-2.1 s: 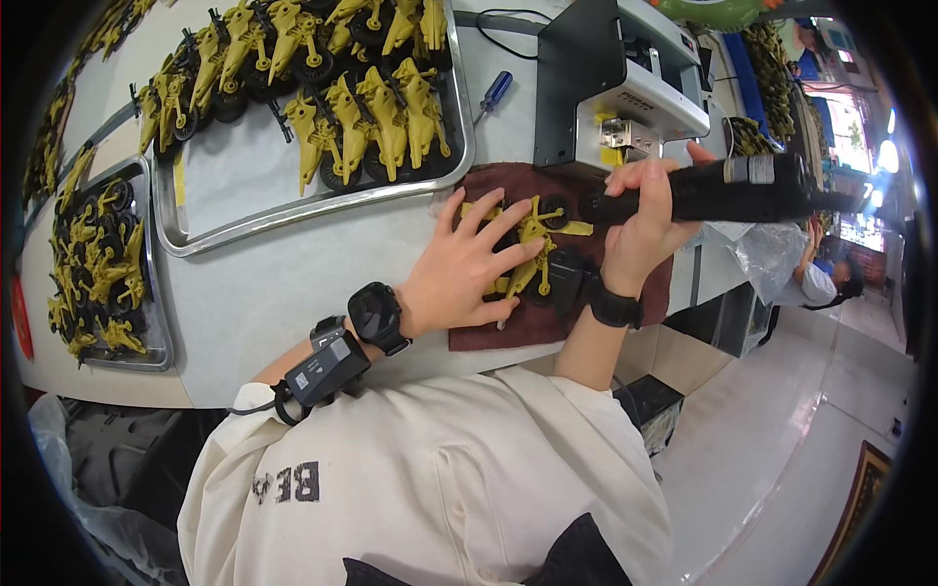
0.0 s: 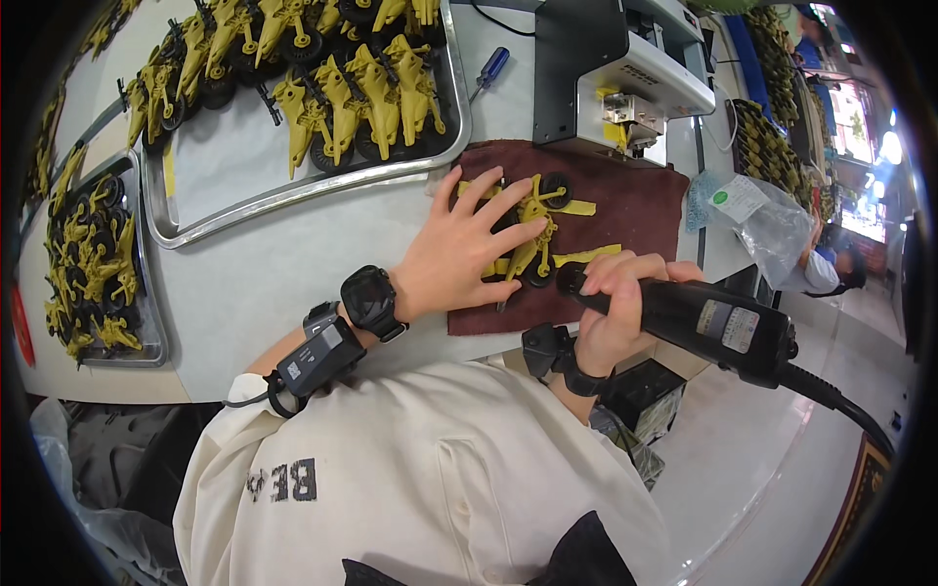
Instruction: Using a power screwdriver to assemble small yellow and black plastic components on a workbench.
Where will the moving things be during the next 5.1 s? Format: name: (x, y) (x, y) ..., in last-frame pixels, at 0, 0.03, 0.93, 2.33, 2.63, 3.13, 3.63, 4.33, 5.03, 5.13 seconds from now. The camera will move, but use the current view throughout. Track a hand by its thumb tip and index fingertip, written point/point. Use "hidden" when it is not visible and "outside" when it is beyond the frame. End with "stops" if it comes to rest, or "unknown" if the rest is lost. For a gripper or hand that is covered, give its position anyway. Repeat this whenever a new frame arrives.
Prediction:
black electric screwdriver: (686, 316) (686, 315) (689, 350) (702, 313) (709, 321) (770, 275) (748, 264) (698, 264) (774, 157) (771, 155)
yellow and black toy motorcycle: (528, 230) (528, 230) (525, 230) (108, 272) stops
yellow and black toy motorcycle: (138, 107) (138, 107) (138, 107) (138, 107) (139, 115) (89, 157) (529, 232) stops
left hand: (510, 282)/(542, 226) (509, 282)/(542, 226) (508, 280)/(541, 226) (109, 292)/(66, 261) (144, 150)/(126, 74) (127, 209)/(48, 156) (524, 272)/(526, 184) (528, 275)/(534, 184) (529, 275)/(541, 200) (527, 280)/(541, 199)
right hand: (623, 277)/(674, 254) (620, 278)/(671, 254) (603, 313)/(694, 244) (699, 297)/(724, 264) (703, 301)/(729, 261) (754, 223)/(788, 213) (713, 223)/(751, 192) (641, 227)/(686, 200) (746, 115)/(795, 118) (724, 116)/(764, 108)

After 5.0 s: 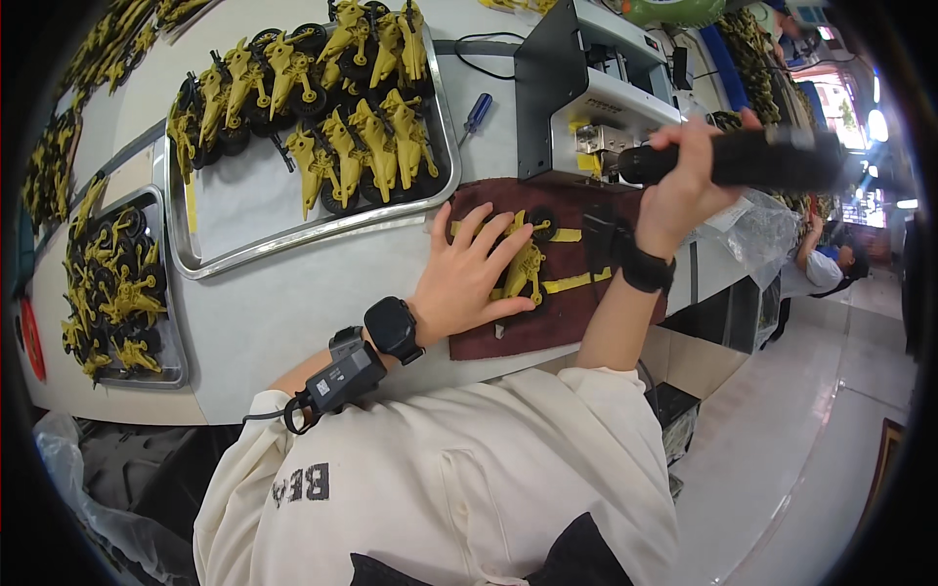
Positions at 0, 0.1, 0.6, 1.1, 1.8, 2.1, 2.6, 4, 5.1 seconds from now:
black electric screwdriver: (733, 158) (729, 157) (657, 239) (759, 224) (689, 236) (668, 201) (734, 182) (657, 328) (684, 307)
right hand: (700, 124)/(750, 116) (678, 130)/(718, 113) (578, 212)/(628, 181) (714, 168)/(764, 151) (633, 198)/(683, 167) (604, 179)/(638, 162) (693, 131)/(740, 126) (663, 371)/(656, 273) (699, 343)/(690, 228)

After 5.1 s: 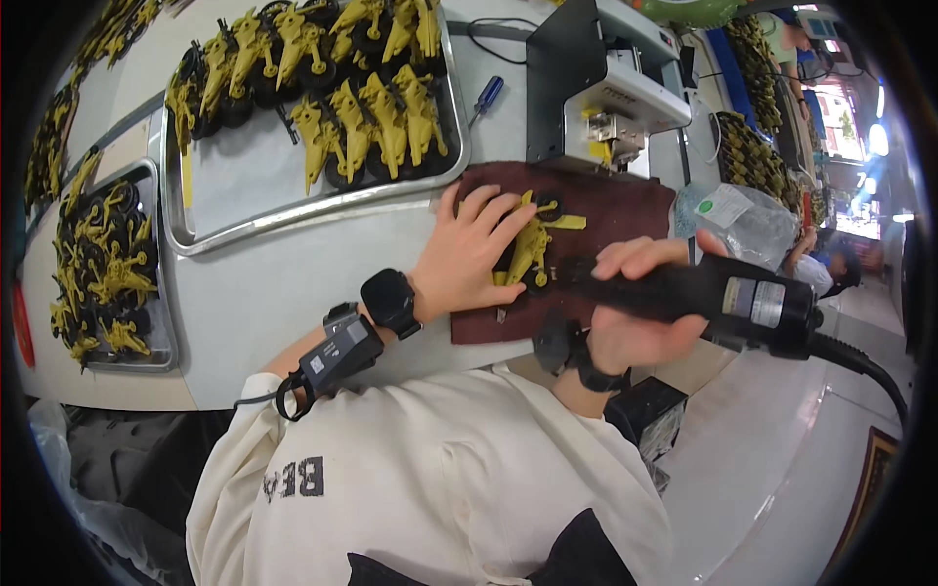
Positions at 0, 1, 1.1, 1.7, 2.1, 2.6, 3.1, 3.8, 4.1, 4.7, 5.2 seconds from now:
black electric screwdriver: (696, 297) (679, 367) (712, 328) (684, 287) (714, 303) (704, 222) (747, 182) (689, 262) (677, 254) (749, 235) (706, 248)
yellow and black toy motorcycle: (528, 245) (524, 253) (518, 258) (118, 270) stops
yellow and black toy motorcycle: (182, 97) (182, 97) (182, 97) (182, 97) (94, 136) (528, 248) stops
left hand: (515, 285)/(533, 208) (519, 290)/(539, 218) (514, 303)/(537, 226) (164, 155)/(125, 79) (101, 170)/(72, 116) (515, 284)/(541, 208) (526, 286)/(538, 204) (517, 293)/(541, 208) (517, 291)/(540, 207) (519, 286)/(535, 207) (519, 288)/(535, 197)
right hand: (713, 332)/(702, 221) (690, 444)/(710, 304) (740, 386)/(752, 271) (714, 298)/(700, 240) (752, 362)/(743, 258) (737, 247)/(693, 175) (796, 224)/(734, 136) (731, 322)/(683, 198) (711, 319)/(657, 202) (797, 310)/(774, 171) (751, 343)/(711, 176)

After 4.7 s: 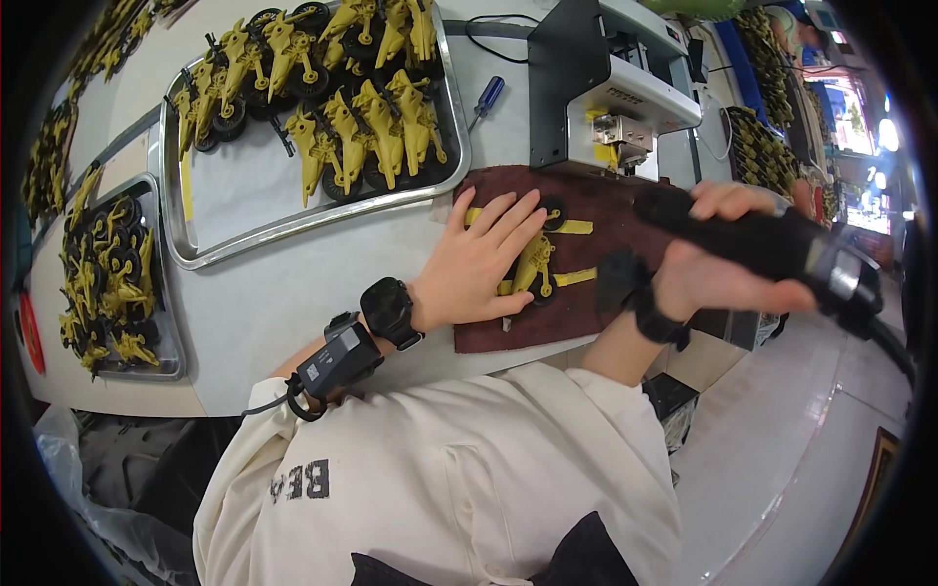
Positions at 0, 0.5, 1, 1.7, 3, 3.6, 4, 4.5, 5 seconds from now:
black electric screwdriver: (762, 249) (716, 265) (672, 238) (735, 190) (759, 181) (682, 352) (676, 337) (759, 279) (698, 325)
right hand: (808, 332)/(790, 180) (757, 366)/(723, 187) (695, 304)/(636, 176) (808, 233)/(751, 138) (813, 219)/(757, 134) (702, 424)/(702, 297) (697, 404)/(689, 282) (799, 360)/(784, 216) (727, 418)/(710, 256)

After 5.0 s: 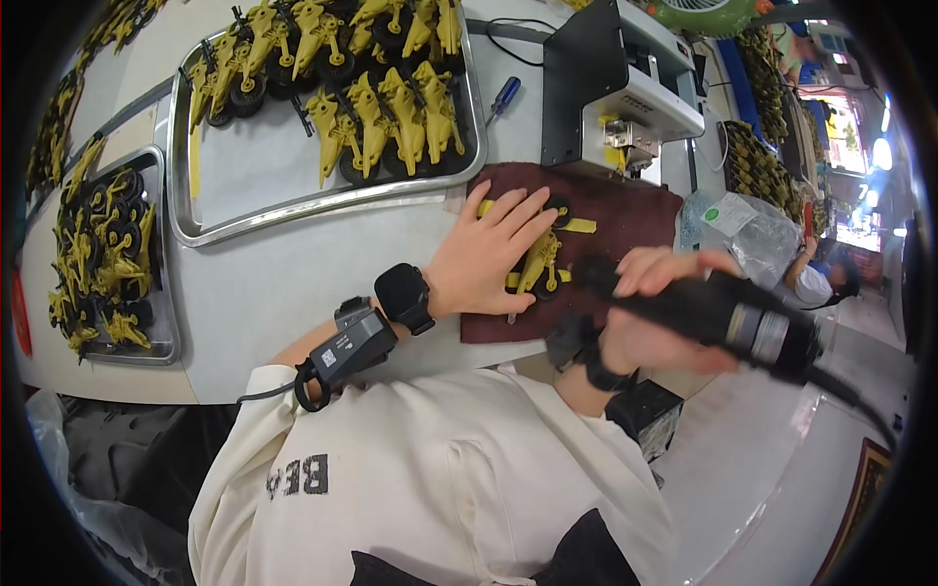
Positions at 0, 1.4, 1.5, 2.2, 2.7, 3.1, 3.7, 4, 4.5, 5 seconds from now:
black electric screwdriver: (701, 311) (689, 313) (693, 312) (761, 245) (774, 213) (743, 208) (739, 306) (714, 266) (702, 257) (679, 224)
yellow and black toy motorcycle: (541, 252) (94, 248) stops
yellow and black toy motorcycle: (223, 72) (223, 72) (223, 72) (356, 109) (500, 233) (530, 237) (537, 249) stops
left hand: (524, 293)/(555, 212) (123, 240)/(60, 226) (160, 187)/(83, 136) (340, 175)/(330, 62) (498, 276)/(525, 213) (531, 289)/(553, 226) (534, 293)/(557, 201) (529, 292)/(548, 202) stops
right hand: (728, 398)/(712, 249) (740, 348)/(714, 267) (742, 350)/(717, 268) (788, 286)/(767, 196) (814, 266)/(777, 161) (781, 242)/(724, 157) (774, 379)/(761, 249) (762, 333)/(723, 207) (740, 328)/(694, 187) (696, 280)/(640, 166)

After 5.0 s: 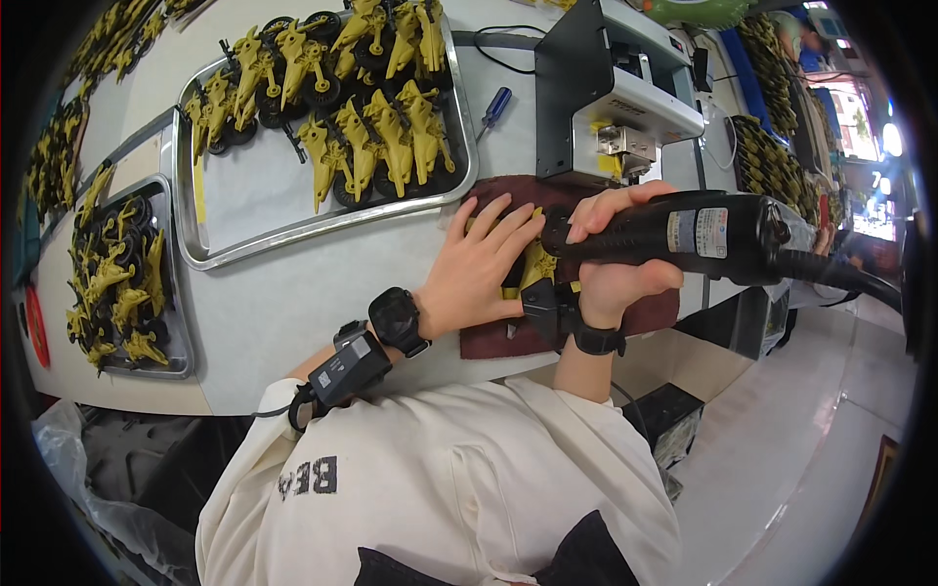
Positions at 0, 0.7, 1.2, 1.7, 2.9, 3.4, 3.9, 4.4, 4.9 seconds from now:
black electric screwdriver: (674, 234) (759, 164) (702, 310) (688, 270) (702, 216) (736, 241) (703, 328) (686, 344) (679, 332)
right hand: (691, 297)/(633, 173) (813, 198)/(761, 121) (726, 382)/(705, 235) (710, 325)/(665, 219) (730, 250)/(685, 166) (780, 292)/(741, 172) (725, 406)/(712, 256) (702, 413)/(697, 289) (688, 404)/(685, 280)

